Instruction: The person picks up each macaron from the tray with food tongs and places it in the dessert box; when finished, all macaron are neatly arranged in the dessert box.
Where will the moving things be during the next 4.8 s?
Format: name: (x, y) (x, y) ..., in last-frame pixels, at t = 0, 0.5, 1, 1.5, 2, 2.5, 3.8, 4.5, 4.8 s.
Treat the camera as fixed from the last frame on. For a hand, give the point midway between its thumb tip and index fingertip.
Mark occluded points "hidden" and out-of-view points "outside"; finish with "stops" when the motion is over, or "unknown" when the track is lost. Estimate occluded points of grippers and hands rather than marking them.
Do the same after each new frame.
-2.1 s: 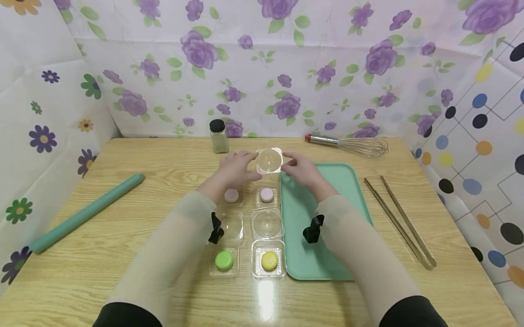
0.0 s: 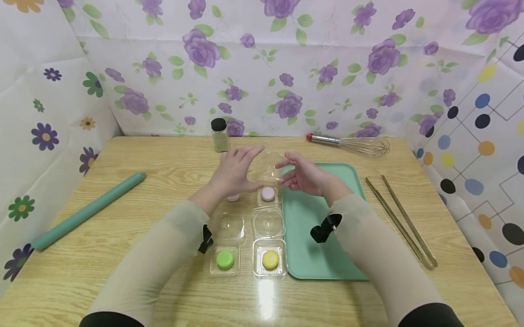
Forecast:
clear plastic dome lid: (268, 168) (267, 171) (270, 174) (269, 183) (268, 189) stops
left hand: (260, 167) (260, 171) (261, 173) (261, 181) (260, 187) (260, 188) (260, 183) (250, 207) (251, 216)
right hand: (276, 161) (276, 164) (274, 171) (272, 182) (272, 188) (272, 190) (274, 186) (281, 205) (281, 213)

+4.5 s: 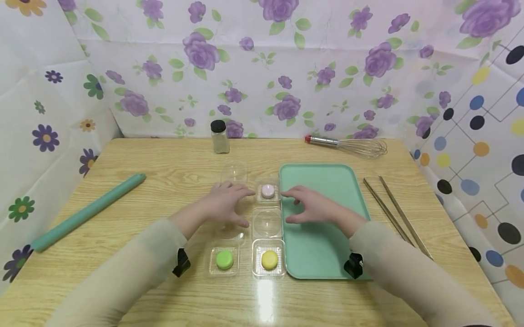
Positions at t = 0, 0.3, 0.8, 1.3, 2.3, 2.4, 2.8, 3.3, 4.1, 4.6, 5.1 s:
clear plastic dome lid: (268, 223) (268, 223) (268, 223) (267, 219) (267, 214) (267, 214) (266, 214) (265, 215) (267, 216) (268, 222) (268, 241)
left hand: (250, 207) (250, 216) (256, 220) (257, 215) (261, 210) (260, 209) (260, 209) (261, 211) (259, 211) (260, 219) (259, 238)
right hand: (280, 205) (280, 214) (278, 219) (278, 216) (276, 208) (276, 207) (276, 196) (273, 198) (272, 209) (274, 219) (274, 239)

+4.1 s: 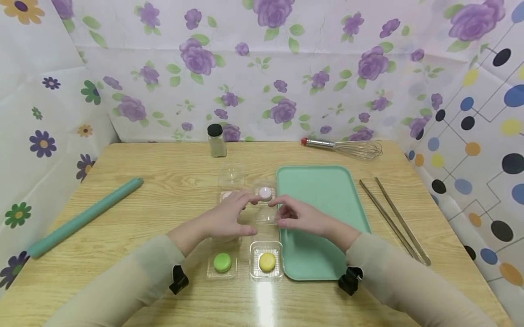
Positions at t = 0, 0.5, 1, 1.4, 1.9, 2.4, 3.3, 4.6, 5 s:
clear plastic dome lid: (264, 218) (266, 224) (266, 243) (267, 255) stops
left hand: (256, 213) (257, 221) (256, 240) (255, 251) (255, 256) (255, 253) (254, 247) (208, 223) (211, 223)
right hand: (269, 211) (271, 221) (271, 241) (271, 254) (270, 260) (271, 257) (269, 248) (236, 222) (236, 221)

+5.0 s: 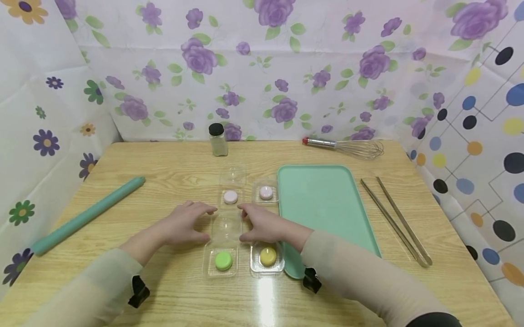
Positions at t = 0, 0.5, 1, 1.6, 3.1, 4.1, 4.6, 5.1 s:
clear plastic dome lid: (227, 225) (227, 219) (229, 218) (226, 215) (228, 221) (224, 235) (223, 252) (222, 258)
left hand: (212, 222) (212, 215) (218, 215) (217, 213) (221, 217) (219, 234) (214, 249) (212, 255)
right hand: (237, 219) (237, 215) (237, 215) (235, 209) (233, 213) (232, 232) (229, 247) (228, 254)

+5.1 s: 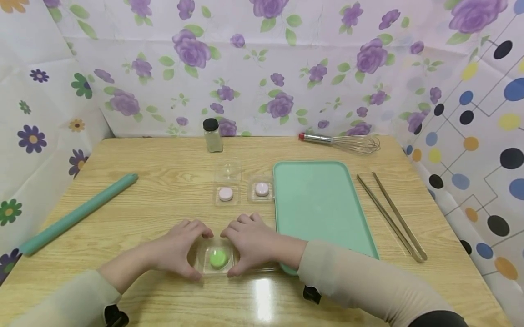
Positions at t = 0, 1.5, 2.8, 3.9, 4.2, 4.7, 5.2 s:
left hand: (207, 254) (210, 246) (212, 172) (217, 169) (217, 165) (215, 164) (219, 168)
right hand: (223, 252) (224, 246) (237, 169) (235, 166) (234, 163) (236, 161) (238, 166)

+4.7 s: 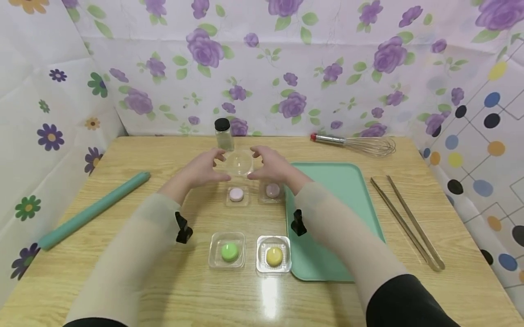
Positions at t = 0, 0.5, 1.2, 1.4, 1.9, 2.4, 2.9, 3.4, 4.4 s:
clear plastic dome lid: (239, 163) (243, 168) (236, 165) (236, 166) (238, 169) (237, 170) (236, 176) (235, 186) (236, 192)
left hand: (226, 164) (230, 168) (230, 165) (230, 166) (234, 170) (233, 168) (229, 174) (229, 183) (230, 190)
right hand: (247, 161) (249, 167) (247, 157) (248, 155) (246, 159) (244, 161) (240, 173) (240, 183) (240, 192)

